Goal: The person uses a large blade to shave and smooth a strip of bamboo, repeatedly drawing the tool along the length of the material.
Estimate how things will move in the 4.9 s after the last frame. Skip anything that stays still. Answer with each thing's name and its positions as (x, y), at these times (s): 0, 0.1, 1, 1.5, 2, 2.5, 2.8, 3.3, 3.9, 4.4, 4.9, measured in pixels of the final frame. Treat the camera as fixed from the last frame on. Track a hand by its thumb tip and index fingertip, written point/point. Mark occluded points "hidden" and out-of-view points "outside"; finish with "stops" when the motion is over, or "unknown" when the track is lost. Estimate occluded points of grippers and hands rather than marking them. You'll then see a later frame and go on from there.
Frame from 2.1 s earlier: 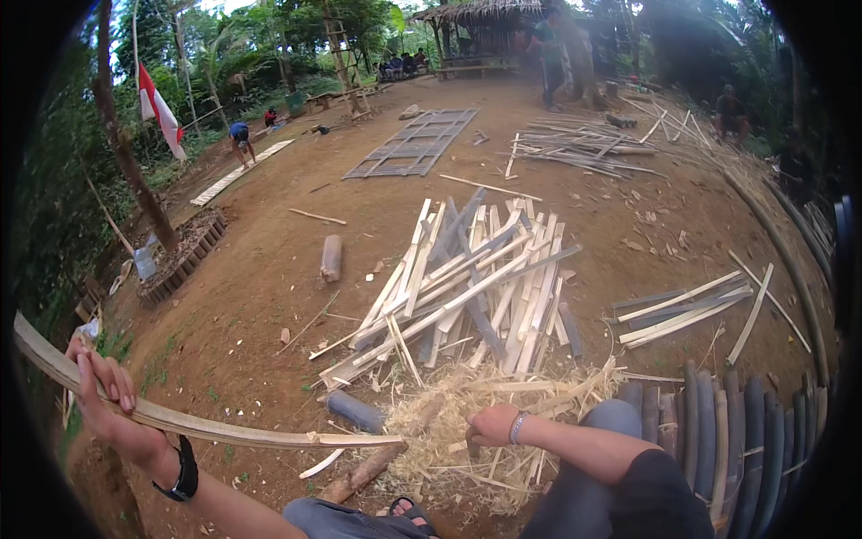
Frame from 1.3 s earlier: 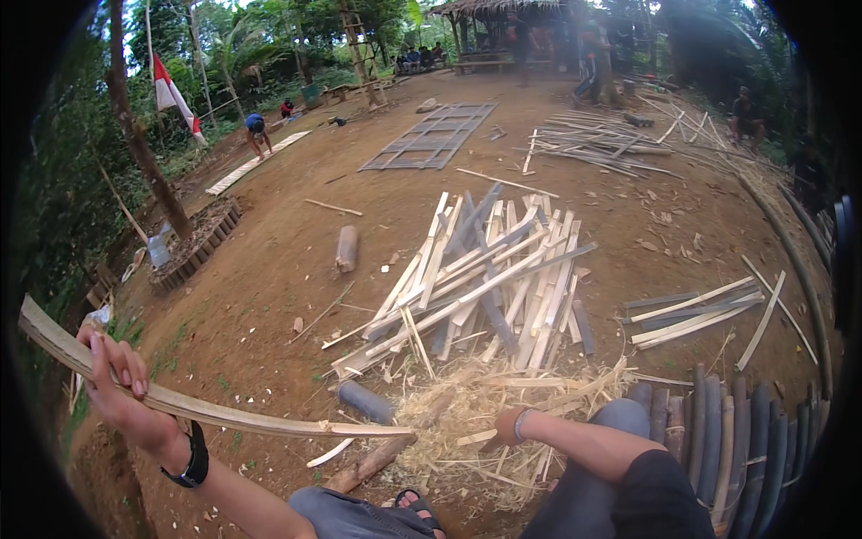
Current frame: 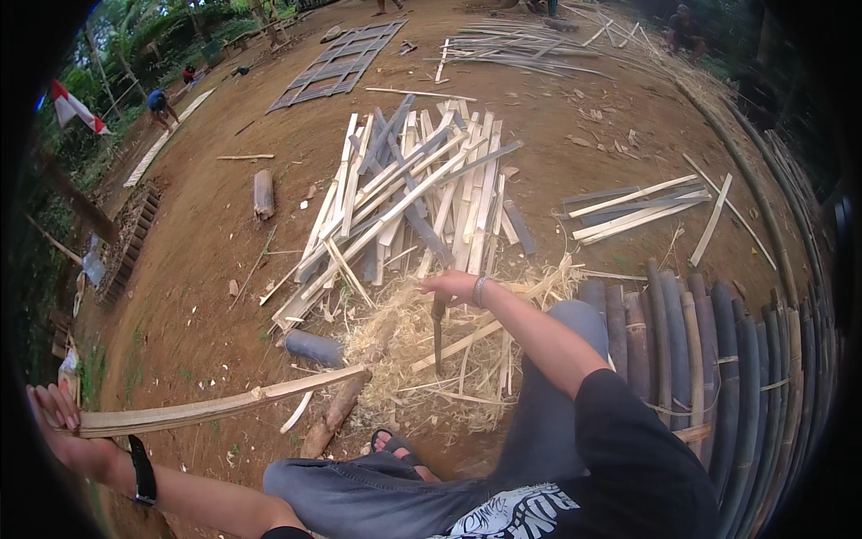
long pale bamboo strip: (202, 408) (205, 408) (185, 413) (177, 414) (158, 423) (142, 416) (172, 428) (168, 419) (103, 443) (206, 401) (234, 382)
machete with wooden handle: (438, 334) (434, 333) (444, 351) (458, 357) (389, 189) (354, 338) (343, 388) (303, 400) (279, 403) (352, 341) (364, 347)
right hand: (421, 281)/(425, 292) (422, 271)/(418, 298) (458, 331)/(459, 327) (489, 346)/(493, 339) (421, 271)/(420, 267) (416, 379)/(427, 368) (398, 422)/(408, 411) (352, 431)/(366, 451) (338, 441)/(358, 455) (402, 364)/(432, 376) (414, 371)/(449, 376)

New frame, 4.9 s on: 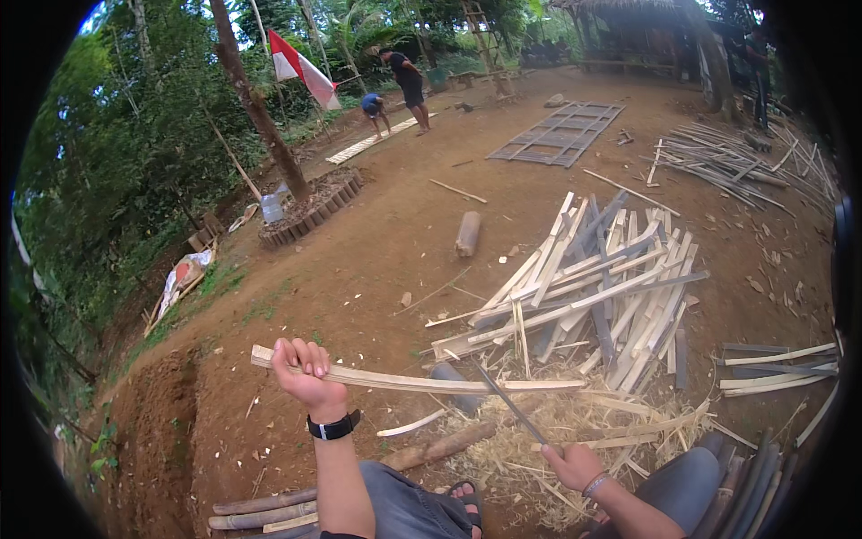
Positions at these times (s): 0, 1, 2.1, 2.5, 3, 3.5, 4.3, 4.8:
long pale bamboo strip: (404, 383) (424, 366) (256, 460) (291, 440) (269, 418) (266, 400) (326, 393) (340, 449)
machete with wooden handle: (515, 410) (519, 407) (382, 465) (416, 452) (433, 443) (412, 363) (494, 383) (475, 448)
left hand: (274, 343)/(293, 364) (363, 332)/(374, 344) (191, 421)/(212, 449) (218, 397)/(246, 425) (120, 341)/(177, 351) (122, 314)/(198, 316) (156, 309)/(242, 318) (169, 385)/(256, 386)
right hand: (545, 449)/(566, 466) (539, 445)/(553, 466) (422, 524)/(439, 536) (445, 508)/(463, 522) (444, 502)/(458, 508) (467, 490)/(446, 513) (514, 457)/(493, 487) (500, 505)/(490, 536)

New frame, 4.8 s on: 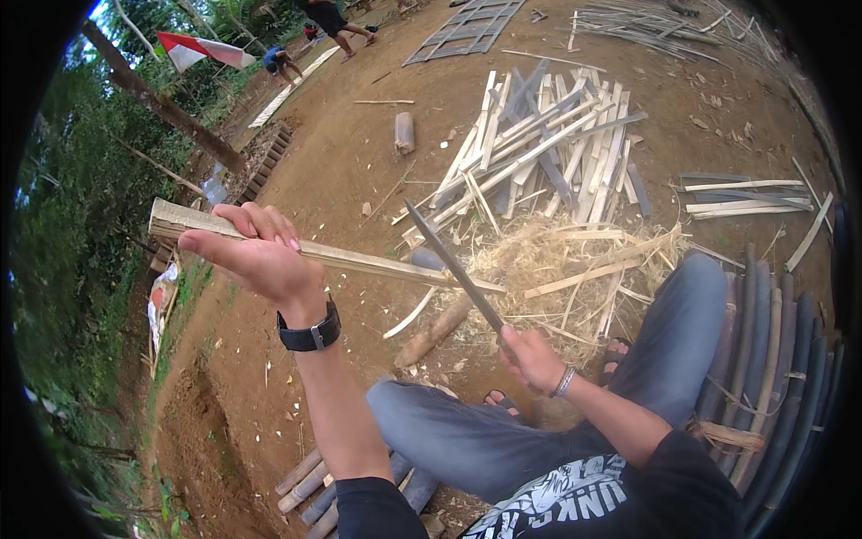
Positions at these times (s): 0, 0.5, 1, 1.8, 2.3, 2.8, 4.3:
long pale bamboo strip: (330, 256) (360, 247) (378, 221) (385, 207) (389, 202) (367, 200) (390, 178)
machete with wooden handle: (461, 276) (483, 269) (519, 182) (526, 179) (483, 266) (470, 210) (485, 259)
left hand: (176, 243)/(248, 233) (201, 227)/(277, 223) (218, 167)/(286, 177) (223, 145)/(288, 168) (226, 138)/(289, 154) (223, 143)/(289, 157) (267, 89)/(325, 125)
right hand: (505, 324)/(511, 365) (514, 312)/(505, 352) (547, 270)/(521, 322) (546, 272)/(516, 317) (507, 318)/(509, 354) (511, 276)/(508, 331) (518, 296)/(521, 333)

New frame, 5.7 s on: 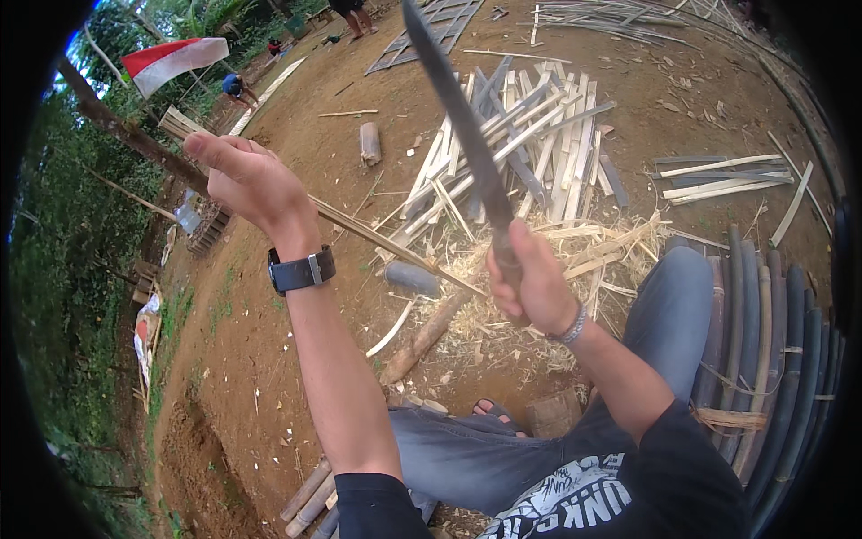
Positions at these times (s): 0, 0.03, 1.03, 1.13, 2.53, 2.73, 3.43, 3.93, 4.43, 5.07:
long pale bamboo strip: (330, 213) (323, 216) (313, 221) (320, 242) (337, 335) (332, 328) (334, 213) (354, 221) (345, 223) (351, 216)
machete with wooden handle: (471, 141) (501, 124) (417, 196) (422, 231) (419, 322) (382, 334) (449, 269) (499, 294) (456, 271) (461, 274)
left hand: (187, 140)/(240, 166) (185, 145)/(238, 171) (164, 179)/(221, 179) (152, 218)/(212, 208) (164, 385)/(212, 353) (162, 372)/(212, 342) (201, 152)/(259, 163) (228, 111)/(285, 139) (219, 123)/(278, 148) (231, 103)/(282, 135)
right hand: (517, 234)/(508, 294) (536, 223)/(516, 291) (462, 278)/(473, 315) (458, 315)/(463, 328) (449, 365)/(470, 388) (442, 376)/(463, 396) (486, 300)/(492, 340) (504, 293)/(508, 324) (500, 283)/(503, 324) (494, 291)/(495, 331)

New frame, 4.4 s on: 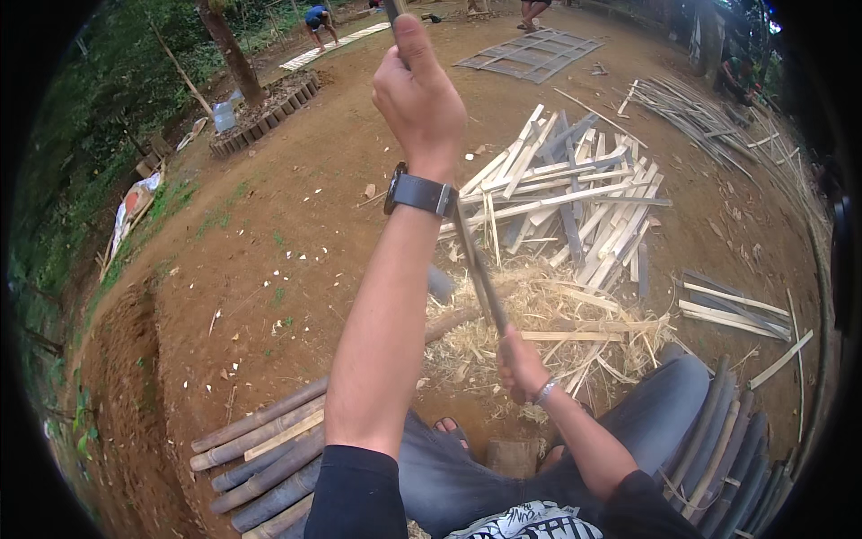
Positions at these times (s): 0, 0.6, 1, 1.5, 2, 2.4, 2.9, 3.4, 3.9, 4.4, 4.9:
long pale bamboo strip: (454, 209) (465, 205) (446, 211) (467, 201) (449, 213) (445, 201) (431, 184) (432, 195) (407, 225) (396, 263) (400, 293)
machete with wooden handle: (490, 296) (488, 299) (520, 227) (484, 288) (553, 168) (489, 263) (467, 305) (473, 310) (459, 292) (446, 320) (398, 306)
left hand: (389, 28)/(413, 93) (418, 17)/(428, 84) (411, 21)/(423, 87) (440, 11)/(440, 81) (421, 15)/(424, 85) (392, 21)/(410, 87) (363, 38)/(382, 101) (314, 46)/(361, 93) (250, 113)/(311, 150) (199, 181)/(278, 195) (178, 253)/(275, 246)
right hand: (528, 324)/(512, 362) (512, 328)/(499, 365) (519, 314)/(503, 352) (506, 326)/(498, 361) (561, 290)/(528, 333) (508, 318)/(504, 353) (485, 340)/(482, 378) (487, 339)/(476, 375) (472, 353)/(476, 392) (448, 361)/(458, 399) (436, 369)/(444, 403)

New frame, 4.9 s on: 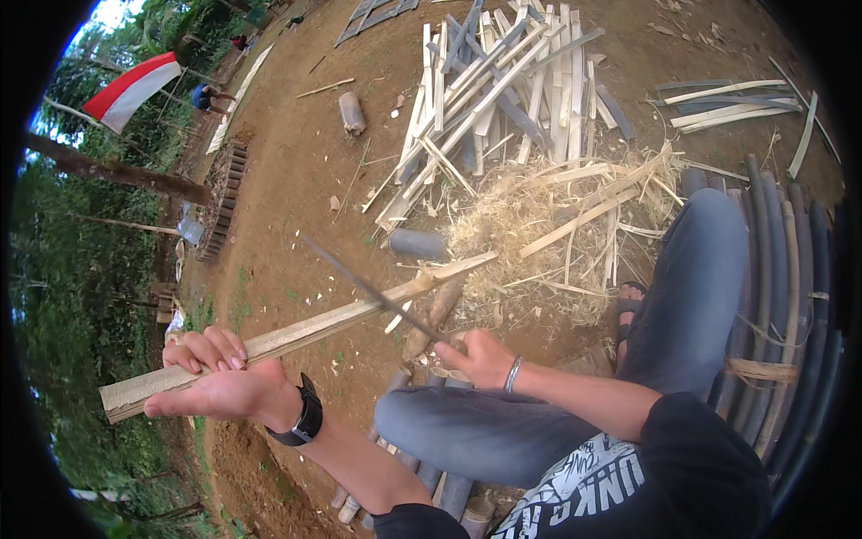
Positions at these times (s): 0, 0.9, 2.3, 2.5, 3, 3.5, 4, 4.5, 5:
long pale bamboo strip: (312, 327) (317, 301) (315, 230) (317, 224) (311, 229) (322, 232) (331, 227) (328, 228) (332, 249)
machete with wooden handle: (384, 300) (459, 280) (359, 268) (470, 266) (413, 253) (390, 256) (487, 261) (485, 264) (479, 272)
left hand: (148, 414)/(198, 364) (135, 374)/(183, 333) (118, 231)/(170, 215) (121, 231)/(174, 217) (119, 228)/(170, 214) (121, 232)/(171, 222) (120, 229)/(171, 216) (119, 223)/(172, 208) (157, 240)/(195, 253)
right hand: (449, 338)/(480, 362) (469, 325)/(495, 350) (451, 325)/(455, 325) (484, 318)/(488, 318) (458, 320)/(463, 319) (469, 317)/(469, 311) (504, 313)/(510, 314) (504, 308)/(512, 309) (494, 320)/(503, 324)

